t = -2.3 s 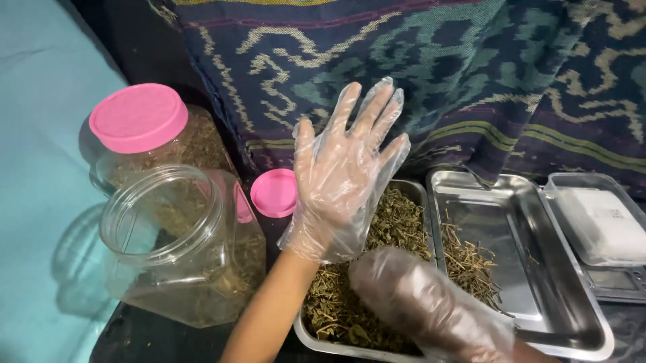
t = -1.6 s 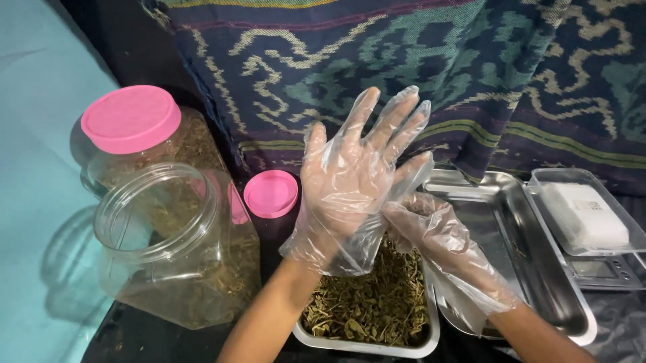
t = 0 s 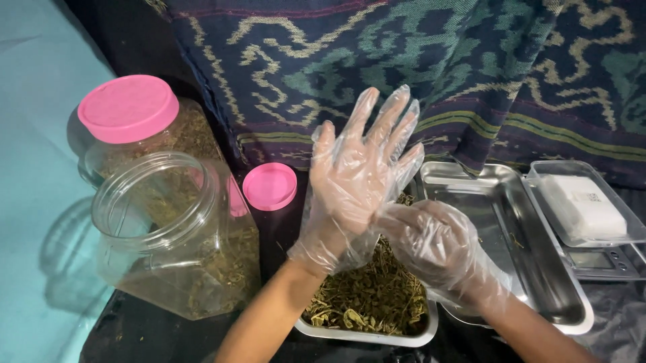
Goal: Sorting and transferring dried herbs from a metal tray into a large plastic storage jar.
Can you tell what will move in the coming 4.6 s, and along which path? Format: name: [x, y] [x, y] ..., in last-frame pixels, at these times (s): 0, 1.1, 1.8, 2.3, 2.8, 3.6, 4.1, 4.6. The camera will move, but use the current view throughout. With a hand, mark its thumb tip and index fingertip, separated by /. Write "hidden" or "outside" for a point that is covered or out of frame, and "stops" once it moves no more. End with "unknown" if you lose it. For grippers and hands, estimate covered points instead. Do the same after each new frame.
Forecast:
left hand: [326, 118]/[376, 86] [326, 118]/[390, 78] [302, 102]/[384, 75] [303, 131]/[367, 107] [285, 116]/[349, 90] [292, 109]/[357, 89] [295, 113]/[357, 92] [305, 119]/[349, 102]
right hand: [388, 243]/[381, 221] [386, 218]/[384, 216] [388, 223]/[375, 210] [400, 218]/[390, 181] [370, 249]/[356, 224] [356, 217]/[314, 228] [354, 227]/[335, 232] [361, 239]/[344, 236]

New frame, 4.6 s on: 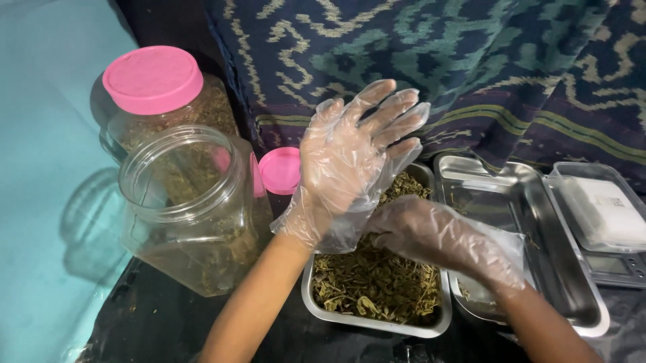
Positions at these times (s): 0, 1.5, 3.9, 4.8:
handful of dried herbs: [371, 240] [374, 224] [366, 231] hidden
left hand: [342, 101]/[390, 86] [365, 184]/[402, 192] [339, 200]/[380, 190] [343, 224]/[359, 241]
right hand: [382, 230]/[364, 227] [416, 209]/[409, 198] [433, 176]/[407, 180] [254, 158]/[245, 153]

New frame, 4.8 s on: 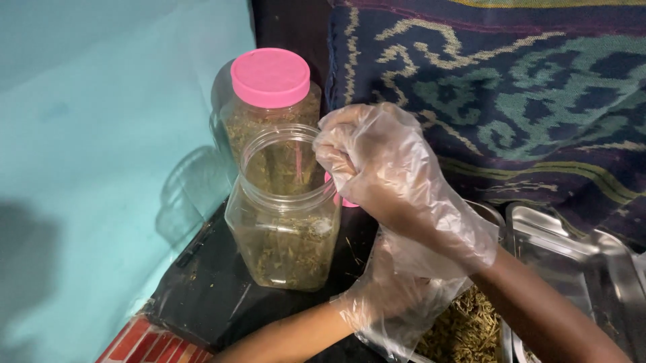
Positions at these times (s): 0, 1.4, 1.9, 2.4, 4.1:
left hand: [387, 240]/[402, 261] [396, 210]/[439, 216] [391, 215]/[434, 216] [435, 192]/[500, 199] [398, 212]/[441, 221]
right hand: [348, 155]/[345, 149] [440, 271]/[451, 243] [441, 256]/[442, 235] [370, 167]/[374, 161] [423, 246]/[423, 229]

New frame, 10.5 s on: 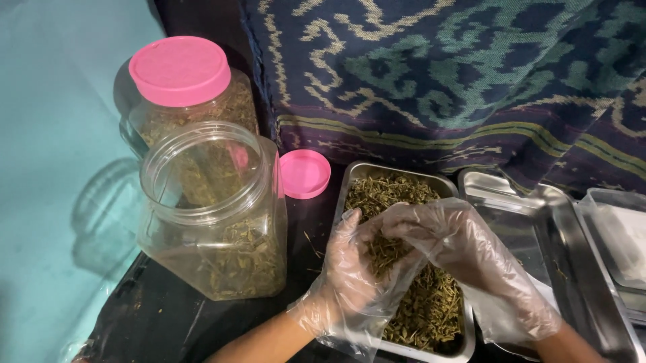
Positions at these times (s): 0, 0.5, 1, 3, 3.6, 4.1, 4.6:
left hand: [358, 210]/[398, 210] [364, 210]/[400, 207] [403, 245]/[393, 206] [359, 211]/[401, 205] stops
right hand: [395, 232]/[385, 223] [482, 205]/[417, 220] [342, 195]/[355, 201] [455, 222]/[422, 224] [441, 212]/[400, 218] [399, 251]/[388, 227] [410, 239]/[405, 218]

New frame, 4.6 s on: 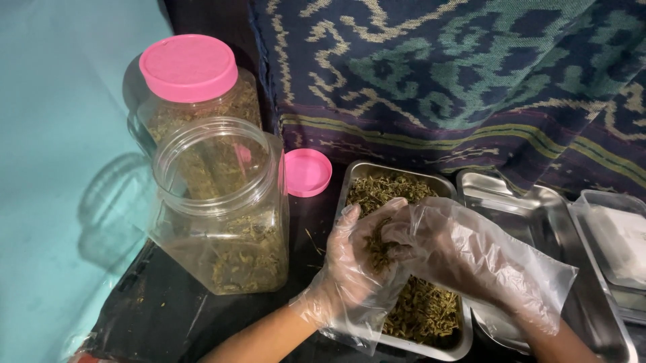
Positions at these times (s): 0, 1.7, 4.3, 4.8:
handful of dried herbs: [378, 248] [387, 248] [383, 245] [392, 250]
left hand: [358, 206]/[401, 202] [396, 246]/[355, 229] [359, 209]/[405, 203] [365, 206]/[413, 206]
right hand: [411, 239]/[406, 218] [270, 155]/[257, 154] [434, 241]/[408, 233] [506, 259]/[499, 241]

